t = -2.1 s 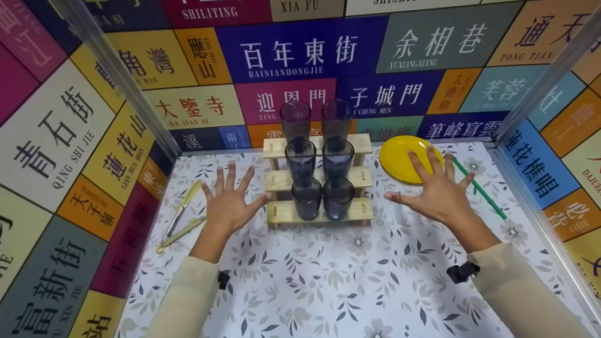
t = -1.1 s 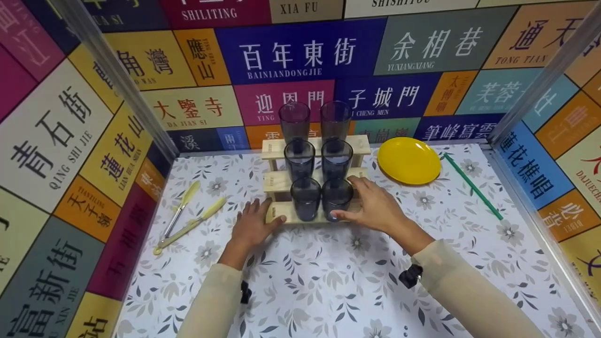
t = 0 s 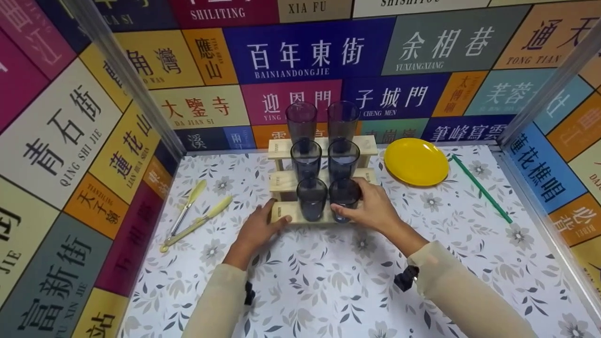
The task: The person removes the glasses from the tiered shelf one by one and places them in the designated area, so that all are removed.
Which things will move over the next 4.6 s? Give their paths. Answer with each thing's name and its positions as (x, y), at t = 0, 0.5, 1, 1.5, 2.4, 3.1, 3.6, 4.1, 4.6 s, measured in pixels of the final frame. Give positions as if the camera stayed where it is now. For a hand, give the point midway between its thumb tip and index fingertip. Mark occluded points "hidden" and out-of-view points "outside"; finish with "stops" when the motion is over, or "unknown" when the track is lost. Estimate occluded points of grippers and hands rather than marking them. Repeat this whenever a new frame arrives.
smoky blue glass: (344, 199) (361, 196) (393, 190) (410, 193) (406, 193) stops
right hand: (345, 190) (363, 187) (395, 180) (412, 182) (411, 181) (410, 182) (410, 180) (410, 179) (409, 172)

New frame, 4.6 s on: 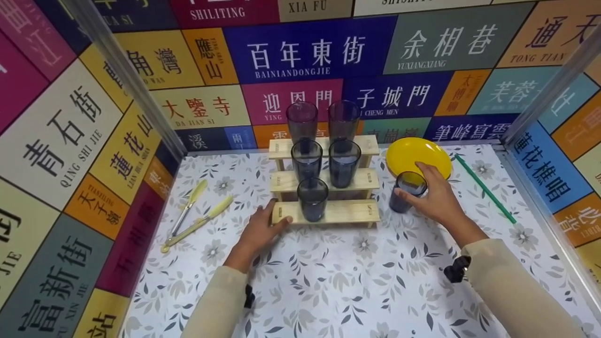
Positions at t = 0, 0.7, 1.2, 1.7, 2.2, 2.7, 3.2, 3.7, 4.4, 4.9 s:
smoky blue glass: (313, 199) (313, 199) (313, 199) (313, 199) (312, 200) (312, 199) (313, 200) (320, 198) (341, 198) (360, 198)
right hand: (411, 172) (375, 177) (350, 191) (329, 193) (316, 190) (312, 188) (314, 189) (322, 186) (340, 189) (359, 188)

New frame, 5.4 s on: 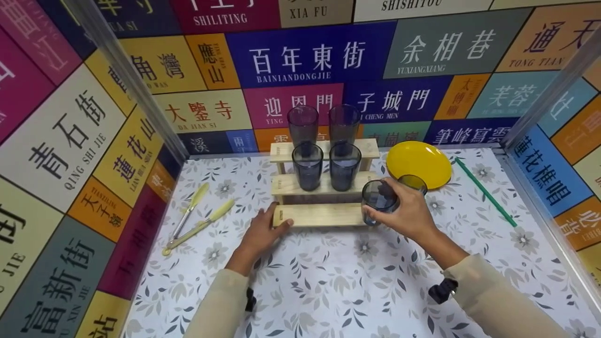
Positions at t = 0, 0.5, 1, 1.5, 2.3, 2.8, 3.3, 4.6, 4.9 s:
smoky blue glass: (377, 202) (393, 202) (409, 204) (433, 204) (443, 193) (438, 192) (436, 192) stops
right hand: (378, 190) (394, 192) (411, 194) (432, 194) (443, 182) (440, 181) (440, 180) (430, 163) (405, 160)

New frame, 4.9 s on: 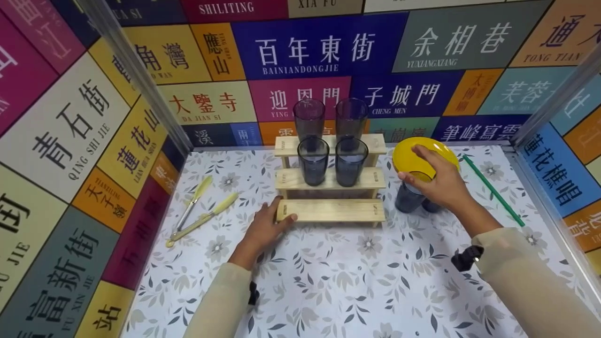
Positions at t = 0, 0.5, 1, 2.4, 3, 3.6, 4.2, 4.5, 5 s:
smoky blue glass: (350, 161) (350, 161) (350, 161) (350, 161) (354, 162) (366, 162) (382, 164) (392, 168) (400, 172)
right hand: (412, 156) (374, 154) (359, 152) (350, 147) (356, 146) (366, 146) (385, 148) (394, 151) (401, 159)

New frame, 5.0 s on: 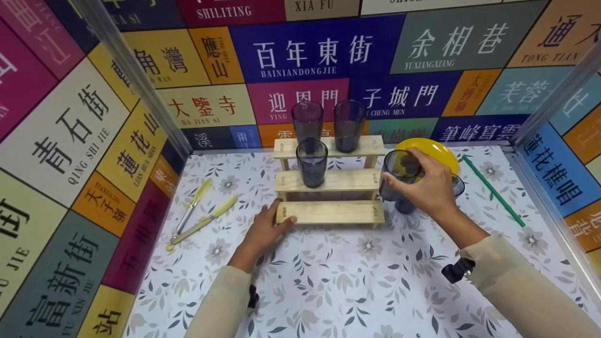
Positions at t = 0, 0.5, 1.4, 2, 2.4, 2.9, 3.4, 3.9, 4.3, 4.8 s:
smoky blue glass: (399, 174) (406, 180) (416, 192) (425, 202) (426, 211) (426, 216) (423, 216) stops
right hand: (399, 160) (407, 166) (418, 179) (426, 190) (427, 201) (425, 206) (422, 205) (424, 206) (424, 205) (428, 203)

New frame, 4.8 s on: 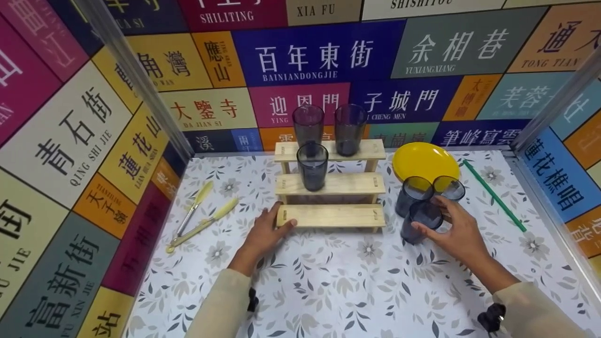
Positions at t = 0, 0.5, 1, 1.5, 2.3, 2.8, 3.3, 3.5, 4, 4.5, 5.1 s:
right hand: (428, 207) (428, 193) (406, 179) (379, 171) (342, 164) (323, 157) (314, 156) (314, 155) (313, 152) (313, 153) (317, 154)

